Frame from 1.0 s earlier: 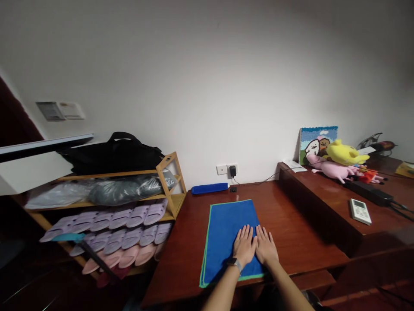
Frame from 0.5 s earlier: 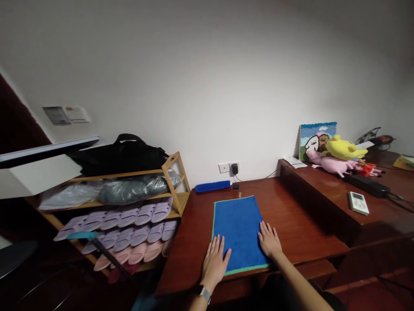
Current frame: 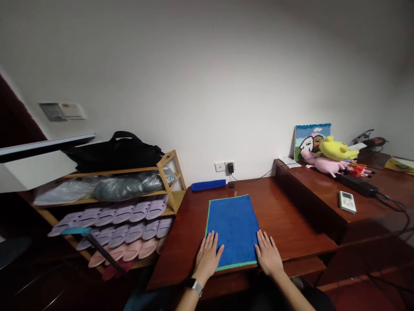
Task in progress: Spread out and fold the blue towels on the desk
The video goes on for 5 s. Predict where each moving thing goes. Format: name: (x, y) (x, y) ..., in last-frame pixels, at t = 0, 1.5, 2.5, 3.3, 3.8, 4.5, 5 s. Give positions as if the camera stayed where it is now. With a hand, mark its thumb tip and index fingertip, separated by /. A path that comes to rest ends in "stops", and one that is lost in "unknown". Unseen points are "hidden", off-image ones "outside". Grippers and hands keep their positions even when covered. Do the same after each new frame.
left hand: (225, 245)/(219, 233) (231, 255)/(230, 240) (213, 276)/(218, 257) (236, 221)/(237, 213) (236, 212)/(235, 206) (241, 208)/(239, 201) (229, 202)/(226, 197)
right hand: (255, 244)/(257, 232) (257, 257)/(257, 242) (256, 253)/(256, 240) (263, 270)/(260, 253) unknown

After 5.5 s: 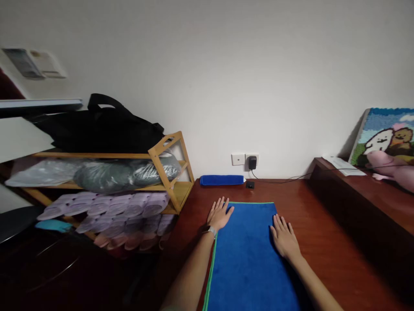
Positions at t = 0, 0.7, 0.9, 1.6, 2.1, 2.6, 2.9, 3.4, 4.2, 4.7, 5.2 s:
blue towel with green trim: (249, 255) (249, 255) (249, 255) (249, 255) (249, 255) (249, 255) (249, 255) (249, 255) (249, 252) (276, 241) (290, 233)
left hand: (233, 207)/(228, 199) (251, 249)/(245, 230) (241, 252)/(234, 232) (283, 259)/(275, 238) (243, 268)/(234, 244) (248, 267)/(238, 243) (285, 275)/(277, 249) (206, 282)/(204, 256) (197, 237)/(201, 225) stops
right hand: (271, 226)/(274, 215) (272, 228)/(274, 217) (273, 231)/(275, 219) (281, 258)/(281, 241) (283, 261)/(284, 243) (288, 295)/(290, 268) (289, 295)/(289, 269) (287, 295)/(290, 268) (251, 263)/(243, 237) (274, 232)/(278, 218) (277, 233)/(282, 218)

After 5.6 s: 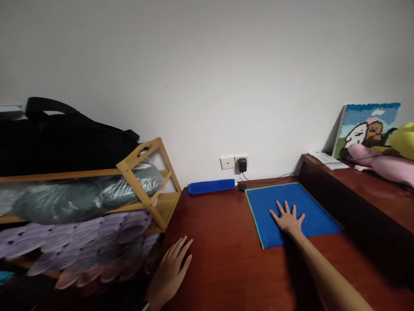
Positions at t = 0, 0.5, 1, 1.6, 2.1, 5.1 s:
blue towel with green trim: (289, 211) (287, 201) stops
plain blue towel: (212, 187) (212, 187) (212, 187) (210, 195) (215, 272) outside
left hand: (189, 255)/(193, 240) (188, 257)/(192, 240) (188, 258)/(193, 241) (186, 259)/(191, 243) (188, 260)/(192, 246) outside
right hand: (270, 210)/(278, 201) (269, 199)/(276, 192) (248, 201)/(247, 196) (227, 215)/(225, 207) outside unknown

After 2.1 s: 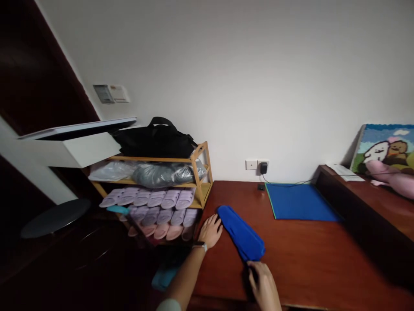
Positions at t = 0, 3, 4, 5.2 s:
plain blue towel: (241, 233) (343, 304) outside (271, 252)
left hand: (221, 226)/(223, 219) (232, 252)/(230, 251) (210, 248)/(207, 246) (202, 290)/(208, 284)

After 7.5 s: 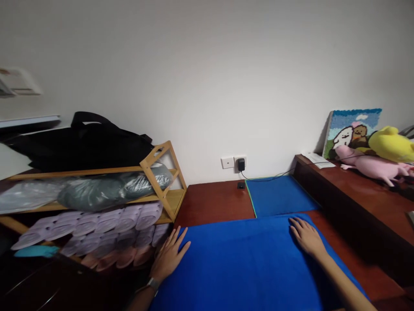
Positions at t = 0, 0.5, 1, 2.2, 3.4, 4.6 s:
right hand: (291, 228)/(289, 219) (296, 224)/(297, 215) (299, 223)/(302, 213) (305, 229)/(305, 218) (262, 228)/(262, 215) (240, 258)/(240, 238)

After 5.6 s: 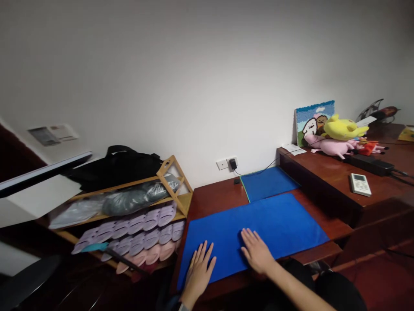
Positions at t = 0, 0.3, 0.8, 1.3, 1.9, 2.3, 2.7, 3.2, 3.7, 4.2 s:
left hand: (213, 257)/(213, 242) (203, 268)/(201, 251) (196, 274)/(199, 256) (201, 273)/(200, 254) (205, 270)/(202, 253) (205, 270)/(202, 253) (205, 269)/(201, 253) (210, 246)/(209, 236) (212, 228)/(210, 220) (204, 230)/(202, 222)
right hand: (242, 248)/(240, 232) (261, 244)/(260, 231) (309, 239)/(302, 224) unknown

